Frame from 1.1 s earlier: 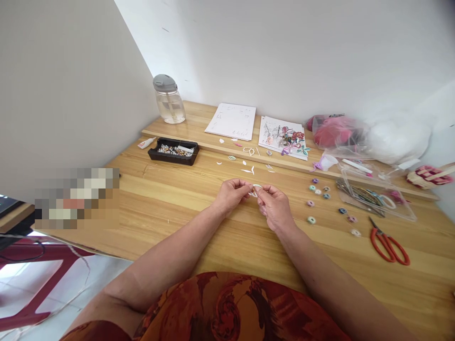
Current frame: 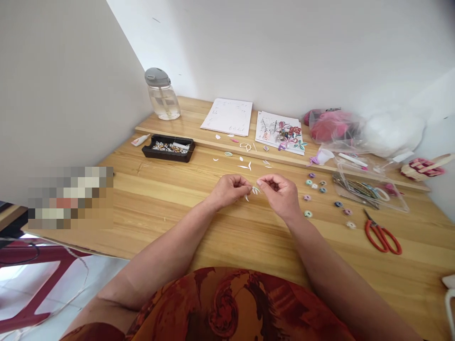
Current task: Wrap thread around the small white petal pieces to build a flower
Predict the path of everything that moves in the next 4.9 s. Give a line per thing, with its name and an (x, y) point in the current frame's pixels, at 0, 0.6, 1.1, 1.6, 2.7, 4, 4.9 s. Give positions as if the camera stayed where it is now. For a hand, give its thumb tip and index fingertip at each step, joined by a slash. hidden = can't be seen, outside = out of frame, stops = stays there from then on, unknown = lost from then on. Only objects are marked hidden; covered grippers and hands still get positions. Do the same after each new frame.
left hand: (255, 188)/(250, 191) (249, 180)/(244, 182) (250, 180)/(245, 183) (253, 187)/(248, 189) (256, 190)/(250, 192) (255, 185)/(250, 188) (256, 191)/(253, 192)
right hand: (258, 183)/(258, 184) (247, 189)/(249, 194) (249, 188)/(251, 192) (257, 184)/(256, 186) (256, 183)/(258, 185) (256, 183)/(258, 186) (258, 185)/(261, 188)

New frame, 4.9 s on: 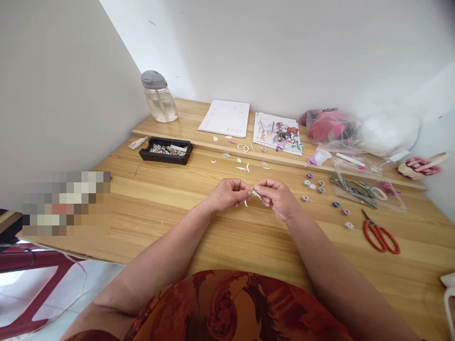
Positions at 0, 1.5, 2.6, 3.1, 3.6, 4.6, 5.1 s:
white petal piece wrapped with green thread: (253, 193) (252, 191) (251, 188) (250, 184) (243, 181) (219, 166) (224, 167)
left hand: (254, 193)/(250, 194) (253, 191)/(249, 193) (250, 189)/(246, 190) (249, 182)/(246, 185) (243, 176)/(242, 178) (221, 162)/(221, 162) (225, 163)/(225, 164)
right hand: (255, 187)/(259, 190) (255, 185)/(255, 189) (251, 188)/(253, 192) (251, 185)/(255, 189) (249, 187)/(251, 191) (263, 196)/(261, 197) (286, 208)/(286, 206)

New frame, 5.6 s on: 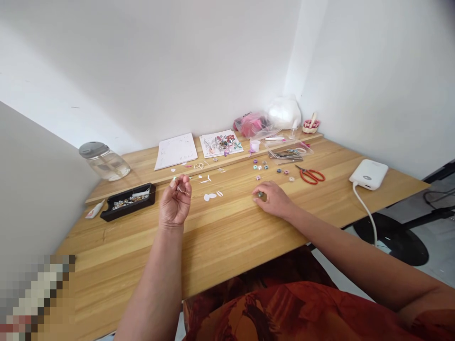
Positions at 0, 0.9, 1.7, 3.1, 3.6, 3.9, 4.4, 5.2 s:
white petal piece wrapped with green thread: (176, 183) (153, 184) (186, 185) (189, 184) (182, 183) (203, 189) stops
light green thread spool: (260, 195) (267, 190) hidden (260, 186) (259, 194) stops
left hand: (176, 179)/(176, 181) (156, 182)/(155, 184) (186, 183)/(187, 183) (187, 183)/(188, 183) (180, 182)/(182, 181) (201, 188)/(202, 189) (204, 188)/(205, 189) (202, 184)/(203, 189)
right hand: (257, 198)/(255, 197) (267, 191)/(264, 191) (268, 185)/(263, 186) (262, 187)/(257, 185) (261, 195)/(261, 193) (249, 186)/(247, 183) (208, 188)/(207, 179) (212, 196)/(211, 198)

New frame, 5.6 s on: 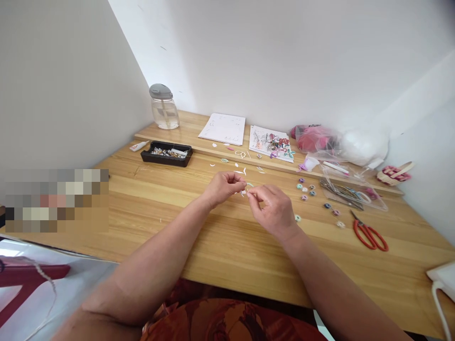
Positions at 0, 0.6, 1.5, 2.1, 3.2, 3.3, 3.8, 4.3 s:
white petal piece wrapped with green thread: (247, 187) (253, 190) (253, 193) (249, 186) (254, 193) (253, 194) (248, 185) (253, 193)
left hand: (250, 185)/(245, 186) (254, 189)/(250, 191) (255, 191)/(250, 194) (250, 185)/(245, 187) (254, 194)/(250, 195) (255, 193)/(251, 195) (249, 183)/(244, 185) (255, 193)/(251, 194)
right hand: (253, 194)/(249, 196) (253, 187)/(255, 189) (256, 186)/(256, 188) (251, 192)/(251, 194) (256, 187)/(257, 190) (256, 186)/(257, 188) (246, 193)/(249, 199) (255, 187)/(257, 190)

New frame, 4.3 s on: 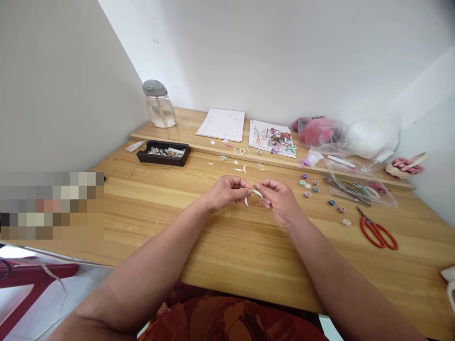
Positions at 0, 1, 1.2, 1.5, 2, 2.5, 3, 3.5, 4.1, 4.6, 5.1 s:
white petal piece wrapped with green thread: (253, 192) (249, 183) (247, 185) (255, 194) (249, 181) (249, 183) (250, 190) (253, 186) (250, 181) (248, 177) (240, 170)
left hand: (255, 192)/(251, 193) (249, 180)/(245, 184) (248, 183)/(243, 184) (256, 193)/(252, 195) (249, 179)/(244, 183) (250, 180)/(244, 183) (249, 190)/(250, 192) (254, 185)/(250, 187) (251, 180)/(246, 184) (247, 175)/(243, 179) (239, 167)/(237, 171)
right hand: (255, 186)/(257, 188) (247, 192)/(251, 196) (245, 194)/(249, 199) (256, 186)/(260, 189) (249, 190)/(254, 194) (248, 191)/(250, 195) (252, 192)/(252, 196) (252, 191)/(256, 193) (257, 189)/(260, 174) (248, 191)/(251, 183) (252, 190)/(251, 192)

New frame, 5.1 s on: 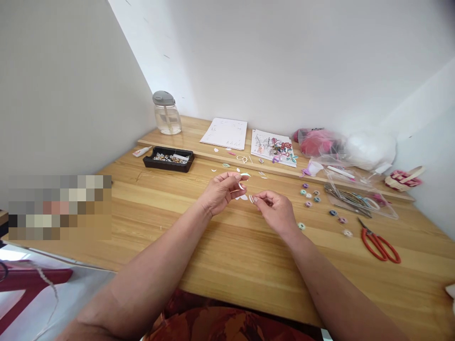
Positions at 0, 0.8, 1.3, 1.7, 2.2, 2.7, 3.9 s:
white petal piece wrapped with green thread: (242, 179) (254, 196) stops
left hand: (242, 176)/(239, 179) (255, 193)/(254, 196) (255, 194)/(252, 196) (254, 192)/(254, 193) (254, 194)/(254, 193) (255, 193)/(254, 194) (256, 193)/(253, 196)

